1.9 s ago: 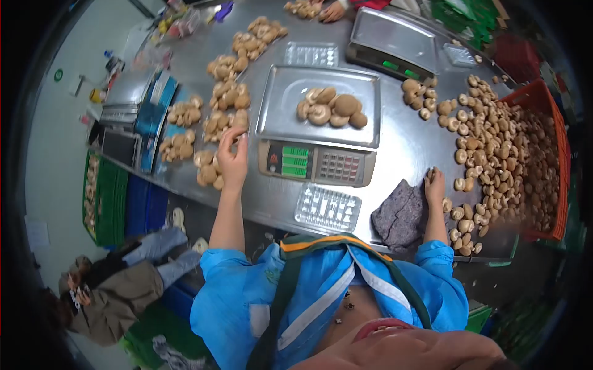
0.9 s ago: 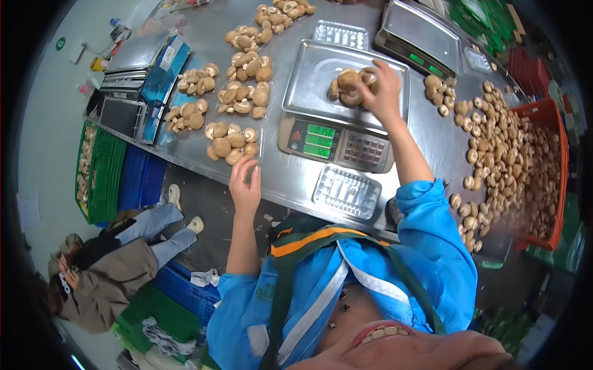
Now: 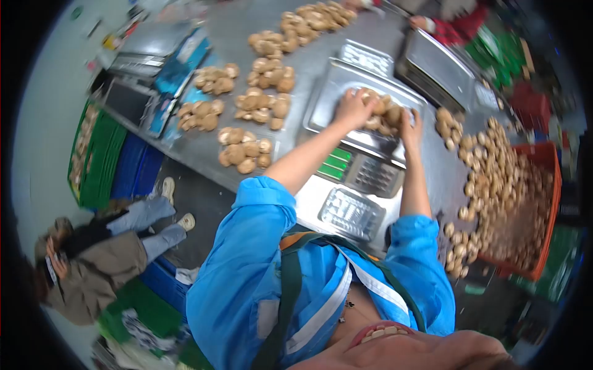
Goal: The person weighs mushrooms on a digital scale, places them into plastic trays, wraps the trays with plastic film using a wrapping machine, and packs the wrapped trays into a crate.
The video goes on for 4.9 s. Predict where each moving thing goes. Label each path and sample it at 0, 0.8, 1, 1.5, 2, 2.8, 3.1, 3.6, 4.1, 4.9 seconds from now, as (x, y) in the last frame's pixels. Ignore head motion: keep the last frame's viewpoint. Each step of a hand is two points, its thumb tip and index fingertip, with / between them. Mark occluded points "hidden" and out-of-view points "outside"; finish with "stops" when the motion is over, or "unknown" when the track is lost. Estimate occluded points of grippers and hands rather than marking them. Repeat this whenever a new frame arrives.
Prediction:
clear tray of brown mushrooms: (380, 113) (127, 116) (119, 82) (144, 38) (140, 39) (140, 39) (140, 39) (129, 53) (122, 92) (99, 125)
sheet of clear plastic film: hidden hidden hidden hidden (123, 58) (109, 54) (152, 27) (130, 52) (122, 91) (99, 124)
left hand: (376, 101)/(364, 88) (105, 124)/(103, 118) (99, 85)/(101, 81) (133, 30)/(139, 28) (113, 54)/(116, 50) (97, 51)/(99, 49) (145, 19)/(150, 18) (122, 49)/(129, 48) (114, 88)/(115, 94) (97, 112)/(99, 116)
right hand: (404, 110)/(411, 110) (123, 110)/(132, 97) (114, 72)/(127, 62) (143, 30)/(159, 28) (135, 57)/(140, 53) (123, 59)/(126, 61) (166, 10)/(169, 11) (137, 48)/(142, 51) (127, 97)/(131, 98) (99, 131)/(101, 127)

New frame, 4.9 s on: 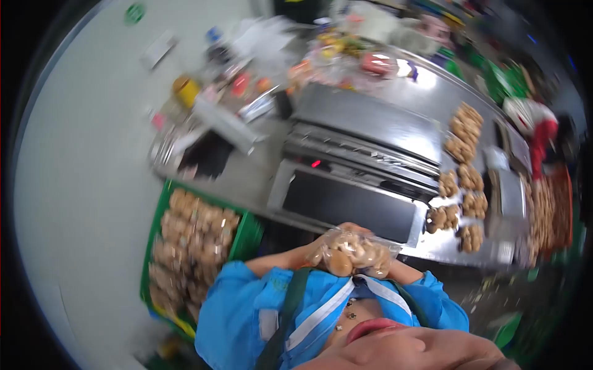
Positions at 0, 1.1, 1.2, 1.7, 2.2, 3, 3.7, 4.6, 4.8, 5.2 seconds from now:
clear tray of brown mushrooms: (357, 254) (190, 290) (190, 291) (194, 285) (202, 276) hidden hidden hidden hidden hidden
clear tray of brown mushrooms: (443, 218) (443, 218) (443, 218) (443, 218) (443, 218) (443, 218) (446, 229) (422, 130) (380, 120) (376, 115)
sheet of clear plastic film: (357, 253) (188, 292) (187, 293) (192, 286) (200, 277) hidden hidden hidden hidden hidden
left hand: (351, 235)/(356, 240) (175, 294)/(177, 285) (174, 294)/(172, 288) (191, 290)/(178, 283) (199, 285)/(190, 278) (376, 266)/(389, 252) (440, 235)/(434, 217) (412, 122)/(399, 110) (370, 107)/(359, 100) (311, 132)/(325, 124)
right hand: (345, 261)/(337, 253) (209, 274)/(192, 258) (211, 268)/(194, 252) (211, 268)/(194, 251) (213, 267)/(196, 253) (428, 251)/(430, 248) (455, 224)/(460, 220) (435, 127)/(447, 121) (389, 116)/(404, 113) (418, 163)/(416, 147)

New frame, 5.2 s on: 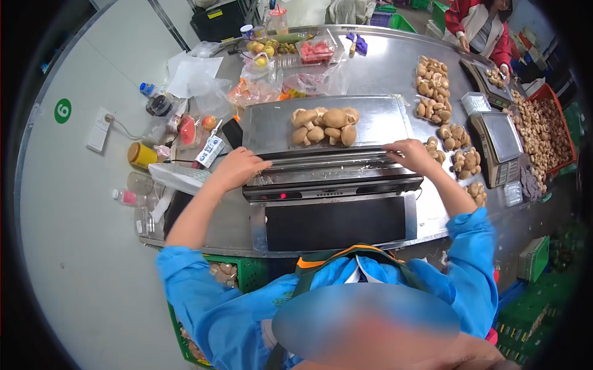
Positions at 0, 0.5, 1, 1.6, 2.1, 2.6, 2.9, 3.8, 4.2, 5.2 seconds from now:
clear tray of brown mushrooms: (324, 127) (324, 127) (326, 139) (336, 217) (346, 257) (361, 297) (292, 298) (222, 355) hidden hidden
sheet of clear plastic film: (327, 163) (330, 126) (325, 139) (336, 215) (345, 254) (360, 290) (296, 282) (224, 353) hidden hidden
left hand: (262, 173)/(273, 159) (258, 128)/(263, 127) (291, 122)/(297, 127) (300, 219)/(300, 227) (327, 253)/(335, 256) (367, 288)/(377, 277) (303, 297)/(276, 283) (217, 345)/(206, 353) (324, 273)/(325, 267) (475, 211)/(476, 179)
right hand: (390, 159)/(383, 141) (405, 111)/(398, 109) (350, 117)/(346, 120) (374, 209)/(372, 213) (344, 248)/(337, 255) (378, 300)/(364, 267) (317, 304)/(310, 269) (265, 315)/(257, 305) (367, 270)/(369, 258) (487, 193)/(492, 188)

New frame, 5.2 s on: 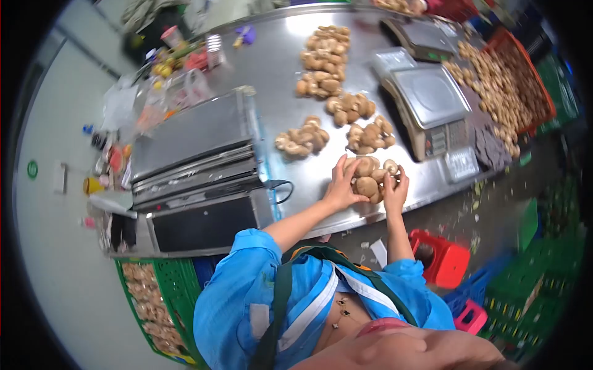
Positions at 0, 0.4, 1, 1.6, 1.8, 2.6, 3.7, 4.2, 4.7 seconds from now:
clear tray of brown mushrooms: (374, 179) (188, 132) (167, 145) (167, 145) (167, 145) (169, 159) (187, 231) (199, 266) (190, 291)
sheet of clear plastic film: hidden hidden (160, 181) (130, 127) (171, 140) (168, 158) (183, 231) (195, 264) (184, 290)
left hand: (366, 201)/(358, 160) (183, 154)/(161, 123) (128, 192)/(133, 183) (98, 127)/(105, 124) (151, 129)/(154, 126) (151, 146)/(158, 142) (151, 232)/(155, 241) (187, 259)/(193, 260) (192, 286)/(200, 276)
right hand: (386, 174)/(399, 166) (192, 138)/(206, 115) (211, 163)/(202, 156) (157, 80)/(158, 81) (176, 114)/(177, 109) (183, 136)/(186, 134) (225, 216)/(224, 226) (196, 262)/(197, 267) (178, 277)/(177, 271)

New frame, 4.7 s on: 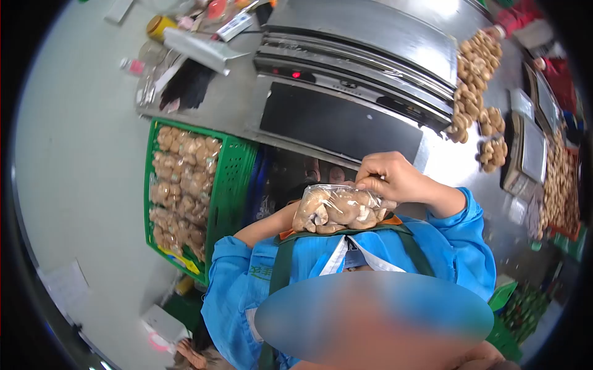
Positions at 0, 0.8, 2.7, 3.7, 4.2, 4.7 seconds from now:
clear tray of brown mushrooms: (341, 208) (280, 249) hidden hidden hidden hidden
sheet of clear plastic film: (341, 206) (276, 251) hidden hidden hidden hidden
left hand: (351, 202)/(364, 193) (271, 244)/(291, 227) (111, 223)/(115, 204) (424, 219)/(427, 212) (474, 177)/(473, 153) (498, 166)/(494, 139)
right hand: (361, 187)/(360, 179) (271, 234)/(272, 226) (195, 242)/(181, 237) (471, 193)/(468, 191) (510, 145)/(508, 141) (508, 163)/(513, 159)

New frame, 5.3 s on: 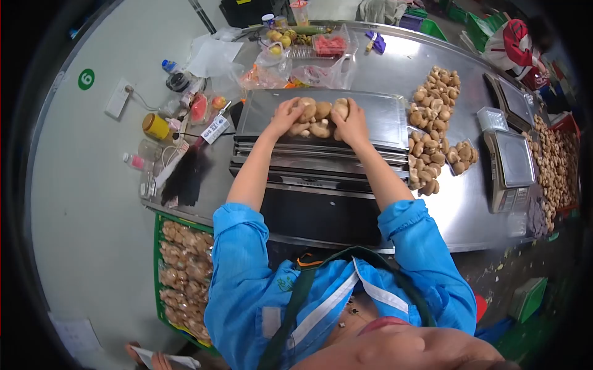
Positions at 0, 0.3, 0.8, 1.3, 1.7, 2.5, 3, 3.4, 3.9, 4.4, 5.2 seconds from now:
clear tray of brown mushrooms: (318, 118) (306, 115) (306, 115) (305, 131) (300, 186) (294, 224) (306, 237) (323, 254) (317, 281) (301, 246) (191, 169)
sheet of clear plastic film: hidden (305, 149) (292, 106) (312, 133) (304, 186) (298, 221) (309, 233) (325, 252) (320, 276) (309, 240) (206, 166)
left hand: (302, 107)/(296, 99) (243, 143)/(259, 135) (226, 97)/(234, 106) (282, 112)/(287, 116) (270, 170)/(276, 179) (260, 214)/(263, 214) (267, 223)/(269, 219) (286, 252)/(288, 247) (311, 280)/(330, 260) (257, 234)/(286, 225) (184, 179)/(207, 161)
right hand: (332, 112)/(350, 99) (371, 155)/(365, 138) (388, 100)/(383, 97) (341, 110)/(339, 113) (348, 168)/(342, 182) (337, 230)/(339, 231) (355, 244)/(350, 246) (358, 253)/(350, 254) (326, 273)/(320, 265) (335, 250)/(330, 233) (228, 188)/(229, 186)

